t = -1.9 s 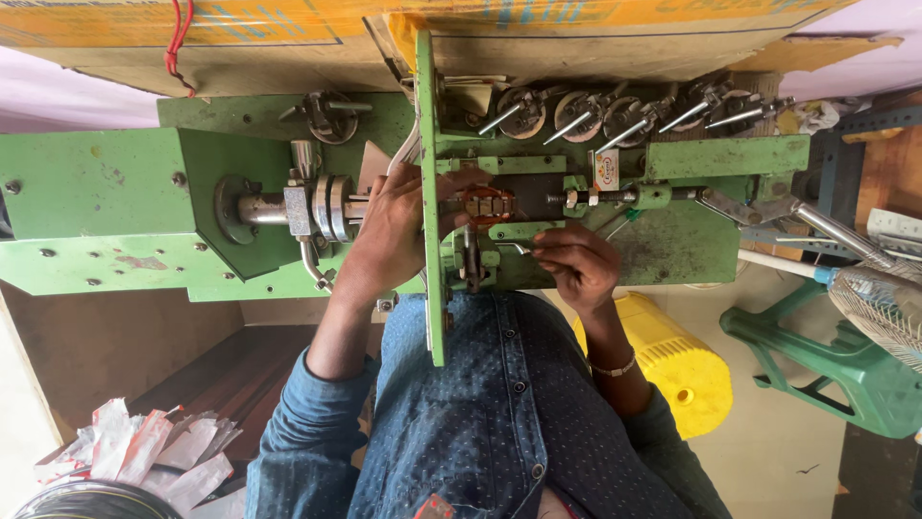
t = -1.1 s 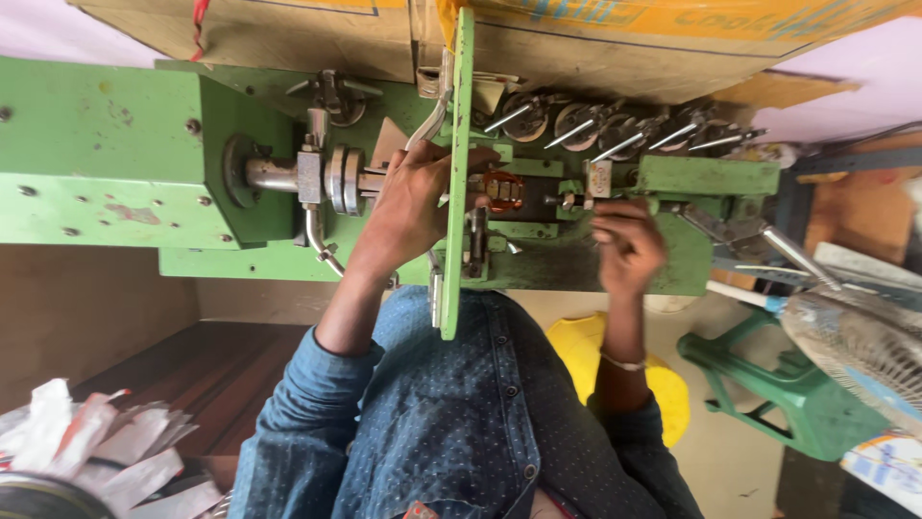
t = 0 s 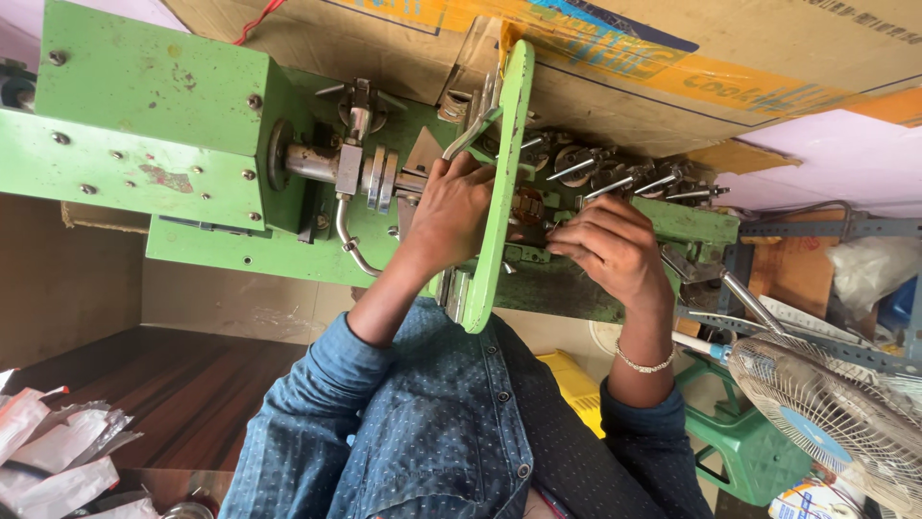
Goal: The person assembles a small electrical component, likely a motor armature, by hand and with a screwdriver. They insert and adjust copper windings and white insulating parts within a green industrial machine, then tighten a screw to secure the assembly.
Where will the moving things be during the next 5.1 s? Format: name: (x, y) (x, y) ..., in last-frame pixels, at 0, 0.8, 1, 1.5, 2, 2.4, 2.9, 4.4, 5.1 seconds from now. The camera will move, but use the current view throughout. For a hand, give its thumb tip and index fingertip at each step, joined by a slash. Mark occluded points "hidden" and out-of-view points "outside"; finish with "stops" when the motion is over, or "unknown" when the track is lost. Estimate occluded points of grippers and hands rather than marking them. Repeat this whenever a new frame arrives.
left hand: (515, 236)/(516, 189) (492, 203)/(501, 135) (493, 199)/(503, 132) (494, 202)/(502, 133) (490, 201)/(502, 132) (489, 202)/(500, 132) (490, 203)/(500, 132) (461, 268)/(464, 251) (546, 243)/(500, 216)
right hand: (551, 242)/(561, 237) (517, 237)/(543, 169) (511, 233)/(532, 165) (514, 232)/(526, 179) (514, 231)/(528, 179) (515, 229)/(531, 182) (515, 238)/(530, 179) (568, 221)/(561, 183) (546, 214)/(542, 197)

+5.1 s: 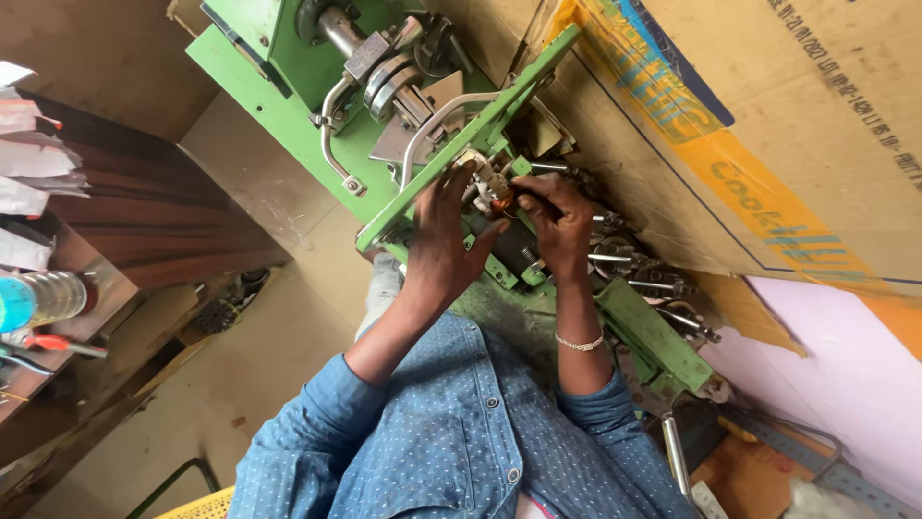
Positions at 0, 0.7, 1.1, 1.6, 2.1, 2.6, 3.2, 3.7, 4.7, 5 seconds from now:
left hand: (500, 225)/(467, 167) (495, 211)/(478, 197) (489, 202)/(477, 194) (480, 202)/(470, 195) (481, 204)/(471, 200) (478, 202)/(469, 201) (479, 204)/(470, 199) (481, 205)/(471, 198) (485, 202)/(474, 195) (487, 214)/(477, 198)
right hand: (515, 198)/(517, 181) (510, 181)/(512, 172) (511, 174)/(513, 173) (546, 181)/(541, 164) (552, 199)/(541, 191) (528, 194)/(528, 193) (540, 203)/(541, 197) (509, 208)/(518, 196) (537, 229)/(550, 193) (502, 222)/(517, 192)

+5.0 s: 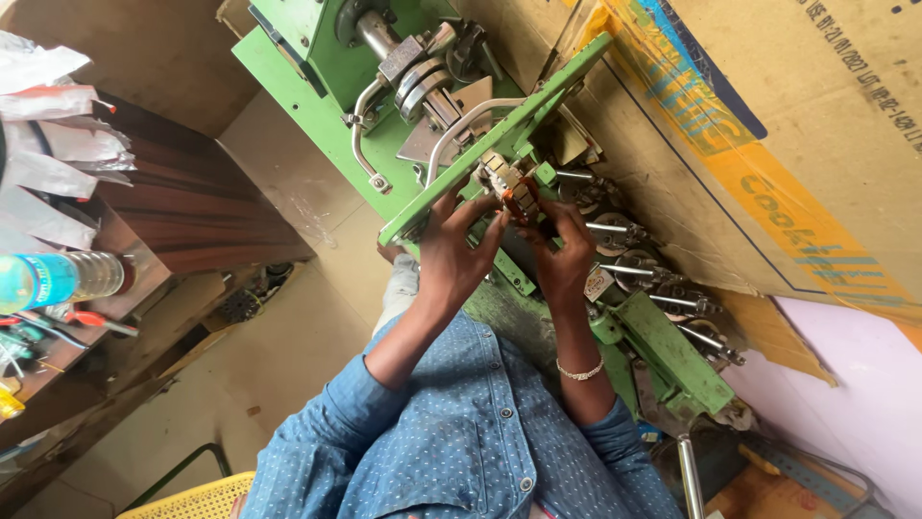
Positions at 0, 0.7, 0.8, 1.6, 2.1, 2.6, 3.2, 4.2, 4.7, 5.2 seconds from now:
left hand: (503, 218)/(494, 200) (502, 218)/(491, 204) (502, 217)/(490, 203) (497, 218)/(495, 199) (500, 209)/(494, 203) (494, 199)/(487, 198) (494, 199)/(488, 195) (492, 205)/(479, 207) (495, 204)/(485, 205) (504, 209)/(490, 199)
right hand: (517, 226)/(535, 199) (519, 226)/(539, 201) (519, 225)/(540, 201) (514, 225)/(538, 199) (515, 223)/(537, 199) (549, 221)/(557, 198) (519, 170)/(524, 164) (573, 199)/(567, 185) (517, 247)/(518, 239) (487, 246)/(488, 241)

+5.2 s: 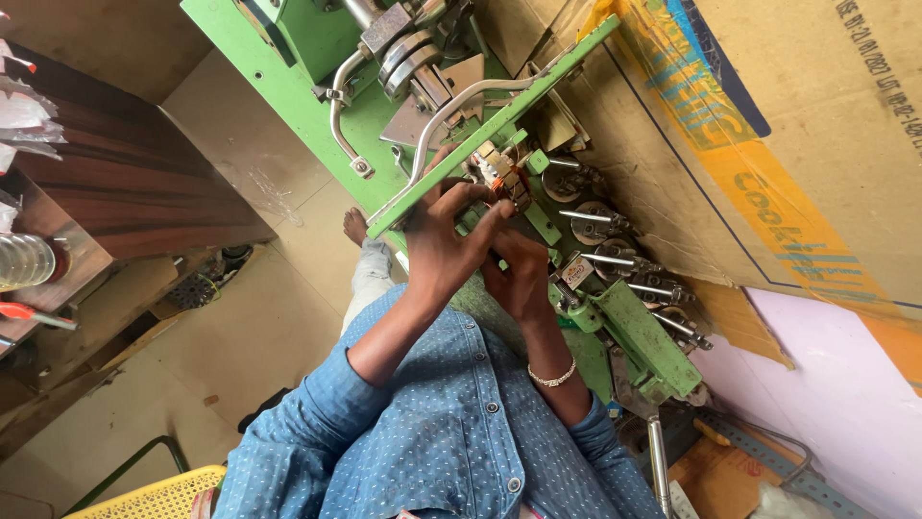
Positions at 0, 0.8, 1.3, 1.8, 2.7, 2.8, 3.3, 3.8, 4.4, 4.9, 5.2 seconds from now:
left hand: (500, 206)/(485, 196) (487, 193)/(482, 191) (492, 197)/(484, 190) (491, 200)/(481, 193) (488, 194)/(479, 187) (487, 195)/(478, 187) (486, 196)/(475, 187) (486, 200)/(475, 190) stops
right hand: (480, 244)/(481, 239) (564, 229)/(570, 223) (613, 196)/(634, 160) (574, 129)/(585, 119) (554, 201)/(557, 189) (534, 200)/(542, 188) (536, 170)/(540, 174) (573, 170)/(564, 159) (523, 204)/(524, 166) (511, 186)/(523, 165) (501, 209)/(523, 167)

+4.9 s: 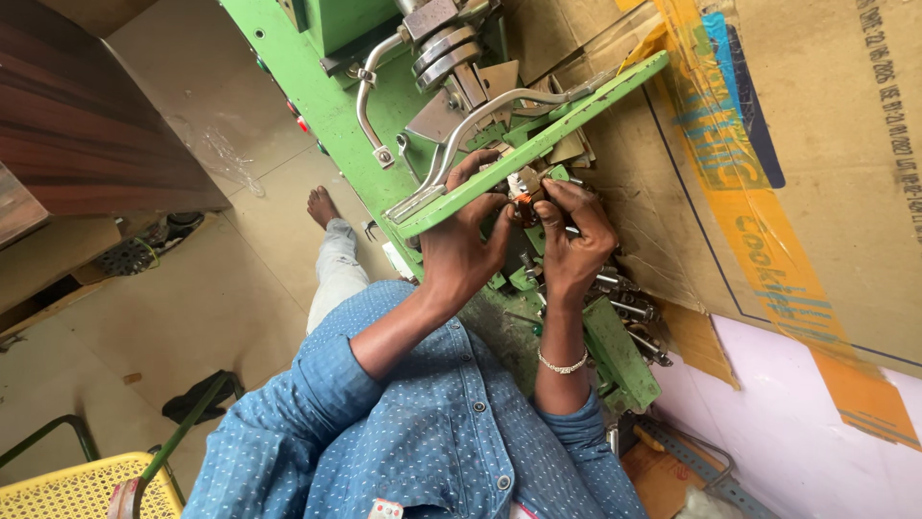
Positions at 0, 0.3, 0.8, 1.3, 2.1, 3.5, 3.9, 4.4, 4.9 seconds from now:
copper-wound motor armature: (527, 193) (529, 193) (529, 188) (526, 186) (513, 188) stops
left hand: (511, 213)/(502, 203) (513, 216)/(503, 204) (518, 214)/(506, 206) (508, 203)/(502, 194) (499, 229)/(503, 206) (497, 227)/(503, 202) (499, 221)/(492, 206) (495, 225)/(502, 205) (486, 223)/(498, 201)
right hand: (538, 199)/(549, 179) (526, 221)/(552, 182) (525, 216)/(553, 179) (517, 221)/(550, 174) stops

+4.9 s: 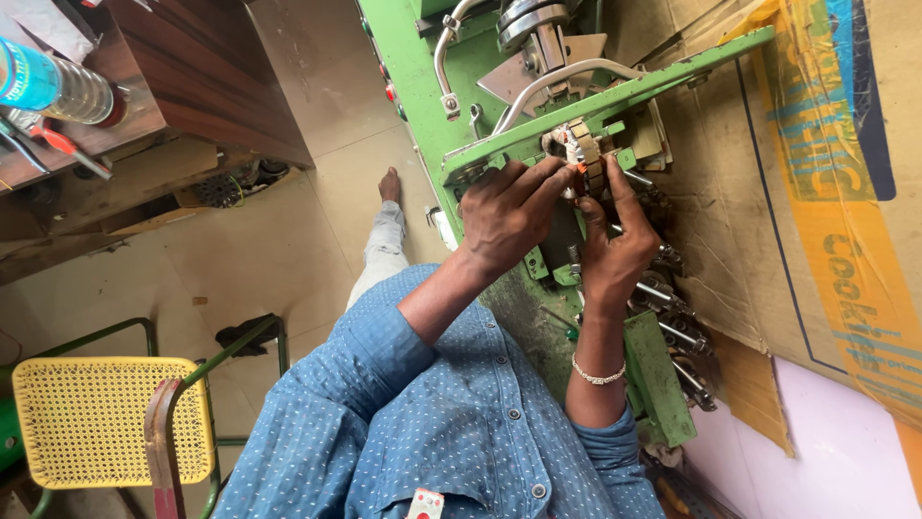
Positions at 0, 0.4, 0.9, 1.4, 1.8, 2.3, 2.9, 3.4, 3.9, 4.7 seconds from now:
left hand: (549, 188)/(569, 164) (552, 190)/(569, 168) (560, 184)/(570, 171) (557, 193)/(570, 167) (562, 198)/(568, 178) (574, 182)/(557, 179) (586, 172)/(569, 156) (579, 169)/(563, 171) (578, 167)/(565, 165) (541, 189)/(574, 160)
right hand: (580, 192)/(612, 156) (580, 193)/(615, 157) (584, 187)/(615, 161) (582, 179)/(614, 154) (588, 184)/(616, 154) (586, 181)/(613, 148) (587, 189)/(624, 142) (590, 187)/(622, 140) (590, 181)/(624, 140) (581, 184)/(610, 142)

